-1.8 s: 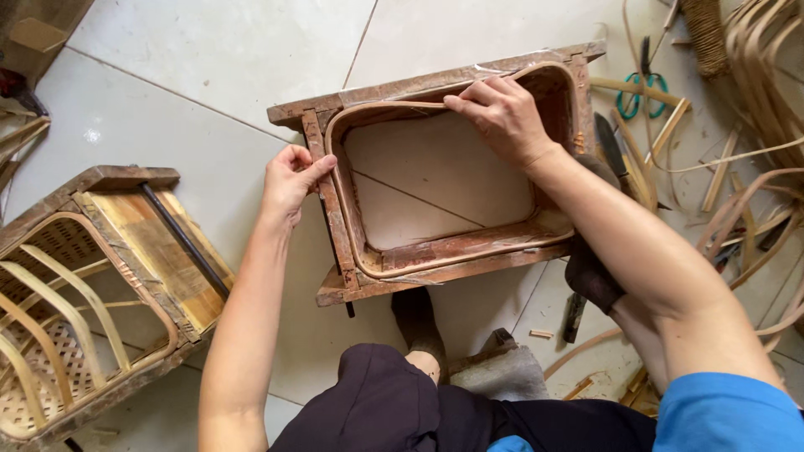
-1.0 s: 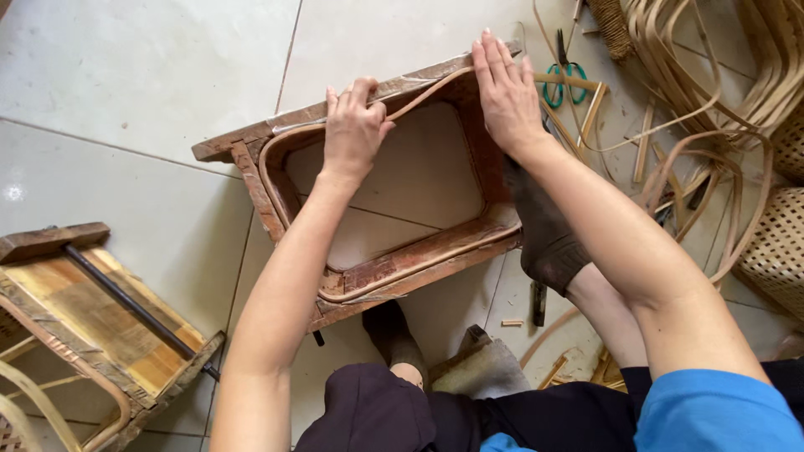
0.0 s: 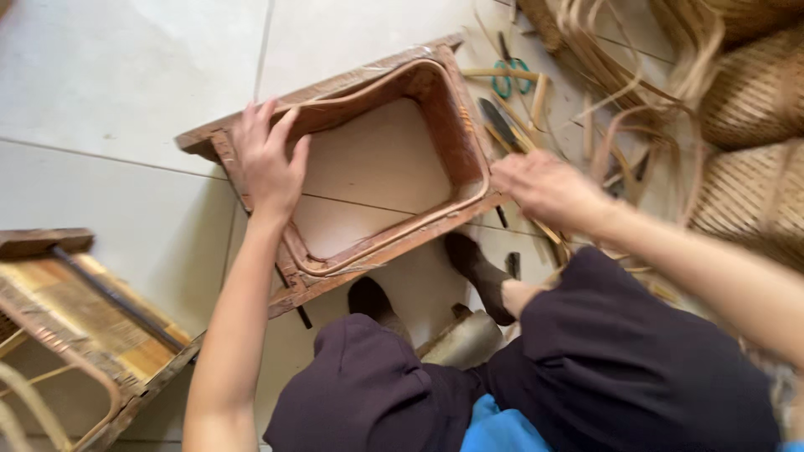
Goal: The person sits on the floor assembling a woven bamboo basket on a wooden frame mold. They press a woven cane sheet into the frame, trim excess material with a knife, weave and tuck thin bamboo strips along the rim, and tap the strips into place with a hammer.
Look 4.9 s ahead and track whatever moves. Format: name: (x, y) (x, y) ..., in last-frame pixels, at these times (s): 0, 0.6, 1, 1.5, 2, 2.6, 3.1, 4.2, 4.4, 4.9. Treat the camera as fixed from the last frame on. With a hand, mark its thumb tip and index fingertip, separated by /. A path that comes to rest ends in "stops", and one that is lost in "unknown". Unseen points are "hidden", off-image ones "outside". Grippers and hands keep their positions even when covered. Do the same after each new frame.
wire-bound bamboo rim hoop: (352, 97) (340, 112) (345, 112) (343, 111) (343, 117) (344, 119) (336, 112) (291, 186) stops
left hand: (304, 141)/(292, 113) (236, 155)/(222, 164) (237, 155)/(220, 163) (336, 295)/(322, 269) (391, 274)/(384, 242) (374, 122)/(341, 82) (368, 107)/(333, 87) outside outside outside
right hand: (518, 197)/(501, 177) (343, 106)/(341, 100) (340, 104)/(328, 78) (342, 115)/(346, 78) (372, 147)/(358, 109) (425, 256)/(411, 230) (418, 254)/(407, 227) (358, 304)/(350, 307) (353, 307)/(347, 309) (351, 291)/(346, 290)

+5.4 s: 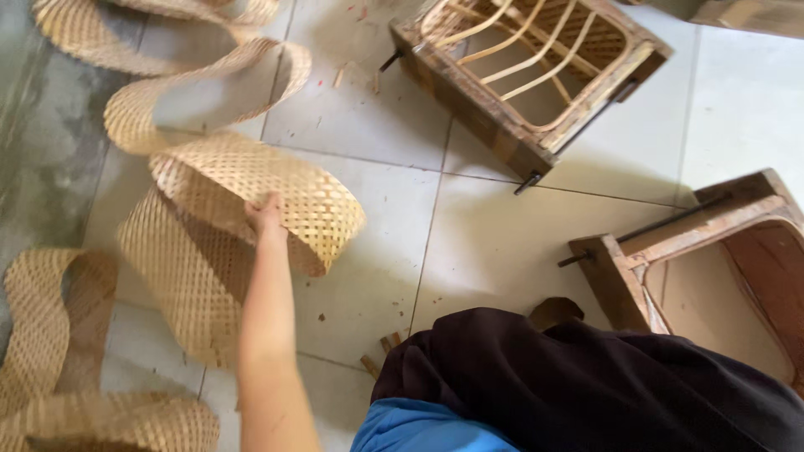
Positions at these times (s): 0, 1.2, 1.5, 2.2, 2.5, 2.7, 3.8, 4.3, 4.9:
woven cane sheet loop: (261, 201) (789, 382) (751, 370) (758, 370) (759, 371) (755, 369) (755, 368) (762, 369) outside
left hand: (273, 181)/(255, 182) (641, 356)/(667, 371) (727, 356)/(758, 365) (763, 329)/outside (759, 331)/(803, 319) (751, 329)/(798, 310) (749, 324)/(779, 302) (760, 323)/(783, 310) (771, 185)/(765, 184)
right hand: (559, 341)/(557, 338) outside outside (786, 394)/(789, 373) (793, 397)/(789, 370) (792, 396)/(788, 375) (790, 391)/(782, 376) (794, 381)/(783, 363) (797, 401)/(798, 381)

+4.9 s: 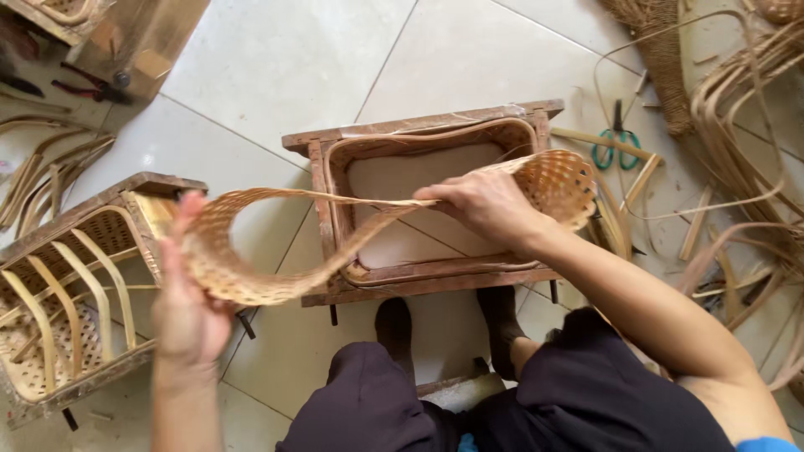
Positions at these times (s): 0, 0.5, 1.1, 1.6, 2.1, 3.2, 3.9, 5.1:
woven cane sheet loop: (396, 211) (447, 205) (442, 209) (429, 215) (427, 210) (430, 208) (423, 212) (433, 245)
left hand: (160, 236)/(197, 199) (314, 217)/(309, 170) (344, 214)/(334, 196) (358, 193)/(333, 201) (410, 225)/(400, 188) (408, 215)/(410, 208) (414, 216)/(416, 201) (339, 164)/(342, 152)
right hand: (429, 206)/(416, 195) (486, 206)/(458, 191) (455, 207)/(455, 209) (432, 210)/(435, 213) (429, 211)/(433, 212) (519, 251)/(521, 213) (525, 225)/(519, 193) (426, 151)/(414, 141)

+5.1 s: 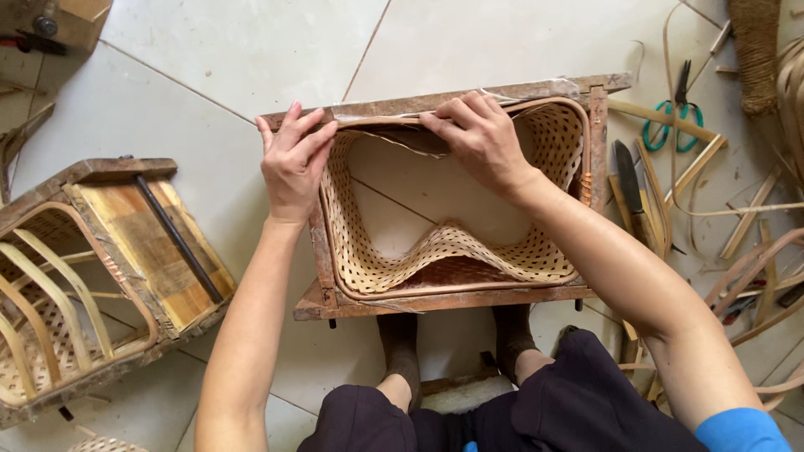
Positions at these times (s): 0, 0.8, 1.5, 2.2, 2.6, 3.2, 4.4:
woven cane sheet loop: (446, 245) (447, 247) (444, 262) (457, 261) (457, 258) (457, 260) (448, 258)
left hand: (331, 139)/(335, 126) (385, 306)/(373, 249) (452, 325)/(466, 275) (449, 166)/(438, 165) (456, 136)/(448, 130) (454, 129)/(448, 124) (467, 176)/(464, 107)
right hand: (441, 127)/(427, 115) (452, 207)/(443, 191) (560, 247)/(538, 220) (553, 136)/(574, 70) (550, 118)/(556, 84) (561, 108)/(562, 97) (436, 187)/(428, 181)

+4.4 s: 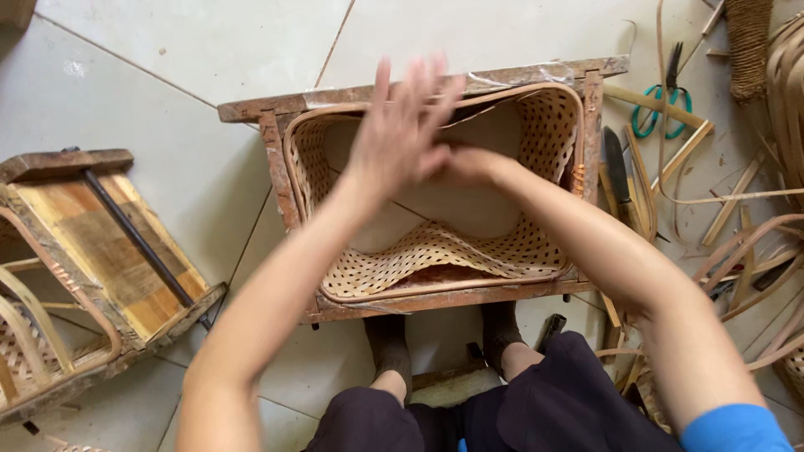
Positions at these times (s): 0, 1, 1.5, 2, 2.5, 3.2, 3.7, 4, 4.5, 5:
woven cane sheet loop: (433, 247) (410, 269) (416, 273) (434, 261) (433, 262) (443, 262) stops
thin bamboo strip hoop: (729, 197) (729, 197) (729, 197) (729, 197) (729, 197) (777, 200) (786, 189) (621, 80) (459, 153) (434, 174)
left hand: (452, 161)/(449, 87) (447, 318)/(456, 272) (454, 318)/(451, 285) (447, 139)/(431, 69) (440, 108)/(419, 86) (458, 159)/(463, 118) (470, 185)/(472, 152) (581, 197)/(601, 105) (492, 247)/(501, 234) (493, 259)/(497, 250)
right hand: (420, 173)/(411, 166) (427, 253)/(414, 247) (429, 271)/(415, 256) (402, 146)/(396, 138) (412, 125)/(408, 119) (663, 155)/(662, 153) (672, 138)/(682, 138) (528, 215)/(535, 201) (678, 57)/(661, 13) (480, 116)/(481, 111)

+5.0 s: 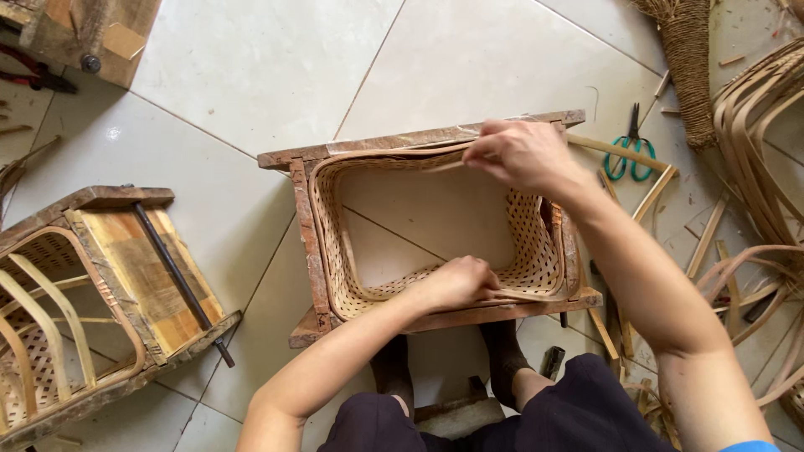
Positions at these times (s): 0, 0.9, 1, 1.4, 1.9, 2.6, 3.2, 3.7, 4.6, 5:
thin bamboo strip hoop: (433, 213) (443, 224) (442, 222) (431, 222) (431, 223) (429, 223) (422, 235) (422, 233) (428, 228) (438, 223)
left hand: (491, 295)/(494, 286) (533, 247)/(547, 213) (530, 244)/(540, 209) (409, 193)/(416, 175) (420, 194)/(424, 180) (420, 181)/(418, 186) (374, 280)/(371, 275) (374, 293)/(375, 290) (375, 230)/(388, 219) (318, 183)/(322, 165)
right hand: (472, 165)/(473, 161) (543, 204)/(527, 166) (544, 186)/(528, 153) (537, 189)/(527, 162) (532, 217)/(530, 182) (517, 227)/(504, 189) (447, 273)/(435, 268) (440, 267)/(438, 261) (442, 243)/(426, 234) (429, 158)/(406, 153)

